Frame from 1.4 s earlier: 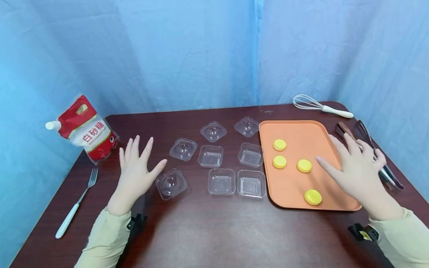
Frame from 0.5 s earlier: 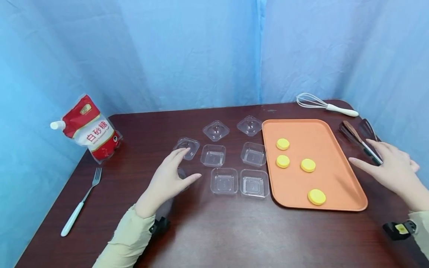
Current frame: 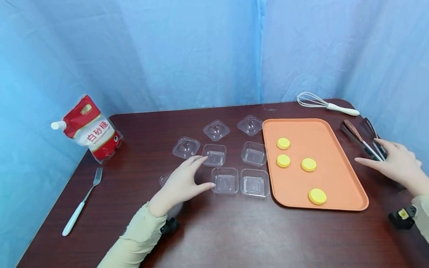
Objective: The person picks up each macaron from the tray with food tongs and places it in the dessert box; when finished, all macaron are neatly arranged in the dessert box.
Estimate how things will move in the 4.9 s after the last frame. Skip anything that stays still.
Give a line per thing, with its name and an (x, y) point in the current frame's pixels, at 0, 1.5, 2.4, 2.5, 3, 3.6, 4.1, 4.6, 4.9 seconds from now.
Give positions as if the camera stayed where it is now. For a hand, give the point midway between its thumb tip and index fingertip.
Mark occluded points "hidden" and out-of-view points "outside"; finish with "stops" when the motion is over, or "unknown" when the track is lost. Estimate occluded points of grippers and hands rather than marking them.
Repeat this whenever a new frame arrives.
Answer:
metal food tongs: (370, 149) hidden (358, 143) (356, 143) (347, 147) (348, 158) (347, 165) (345, 168) (346, 169)
left hand: (214, 170) (224, 176) (229, 180) (229, 181) (226, 181) stops

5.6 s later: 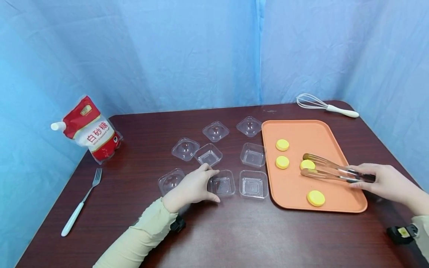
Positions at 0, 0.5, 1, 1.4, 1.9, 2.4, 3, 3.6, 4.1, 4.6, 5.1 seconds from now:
metal food tongs: (344, 173) (344, 173) (343, 173) (342, 171) (338, 169) (325, 169) (303, 169) (281, 174) (268, 175) (261, 178) (261, 177)
yellow macaron: (308, 165) (308, 166) (306, 166) (305, 164) (298, 163) (281, 165) (258, 170) (238, 176) (229, 179) (221, 182) (221, 180)
right hand: (350, 177) (351, 176) (353, 174) (351, 173) (344, 170) (326, 170) (303, 171) (282, 172) (270, 173) (263, 176) (263, 175)

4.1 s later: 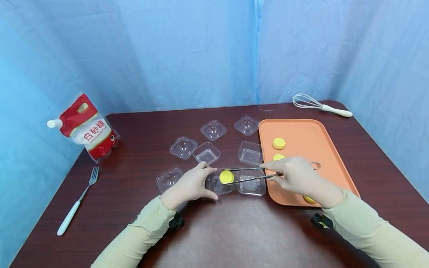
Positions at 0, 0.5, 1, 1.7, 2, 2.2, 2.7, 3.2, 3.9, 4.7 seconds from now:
metal food tongs: (265, 173) (259, 175) (259, 174) (261, 174) (261, 174) (261, 174) (260, 174) (255, 175) (261, 174) (273, 171)
yellow macaron: (227, 177) (219, 180) (220, 178) (222, 177) (216, 186) (212, 185) (214, 181) (214, 180) (220, 179) (220, 183)
right hand: (267, 171) (261, 174) (261, 172) (264, 171) (263, 171) (263, 172) (262, 172) (257, 172) (262, 172) (273, 171)

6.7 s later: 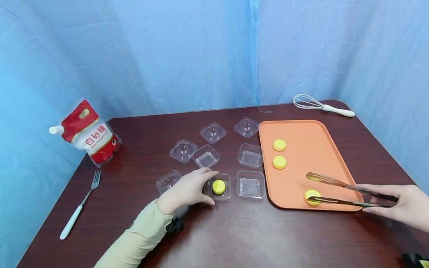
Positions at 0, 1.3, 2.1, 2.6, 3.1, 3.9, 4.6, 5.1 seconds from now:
metal food tongs: (355, 195) (352, 197) (351, 197) (350, 196) (349, 196) (346, 193) (341, 190) (333, 186)
yellow macaron: (312, 197) (312, 194) (311, 193) (310, 193) (309, 192) (303, 190) (294, 185) (286, 182)
clear square plastic dessert box: (217, 187) (208, 177) stops
left hand: (220, 187) (222, 180) (241, 175) (251, 180) (253, 183) stops
right hand: (361, 196) (357, 201) (356, 200) (355, 200) (354, 199) (350, 195) (346, 192) (336, 188)

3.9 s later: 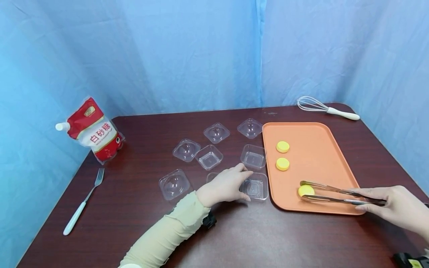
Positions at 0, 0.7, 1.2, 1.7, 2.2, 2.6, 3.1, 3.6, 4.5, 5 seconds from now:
metal food tongs: (350, 197) (345, 193) (337, 189) (326, 185) (318, 182) (312, 181) (306, 180) stops
yellow macaron: (306, 192) (297, 187) (289, 184) (279, 181) (268, 180) (264, 181) (259, 183) (257, 183) (255, 182) (254, 184)
right hand: (354, 199) (350, 196) (339, 191) (327, 186) (317, 182) (312, 181) (304, 179) stops

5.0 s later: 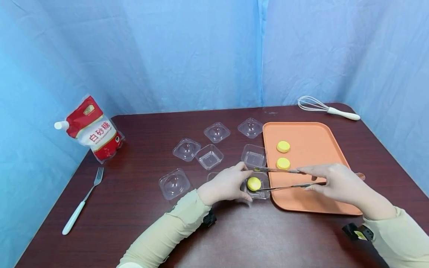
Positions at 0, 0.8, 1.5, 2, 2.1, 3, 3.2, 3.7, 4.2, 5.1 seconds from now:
metal food tongs: (305, 178) (320, 161) (323, 166) (320, 167) (321, 167) (318, 170) (318, 170) (318, 170) (319, 169) (320, 164)
left hand: (256, 185) (255, 185) (256, 185) (257, 184) (257, 183) (219, 154) (214, 152) (214, 154) (215, 156) (218, 155)
right hand: (303, 179) (320, 162) (327, 167) (322, 169) (322, 170) (323, 171) (323, 171) (322, 171) (322, 171) (323, 165)

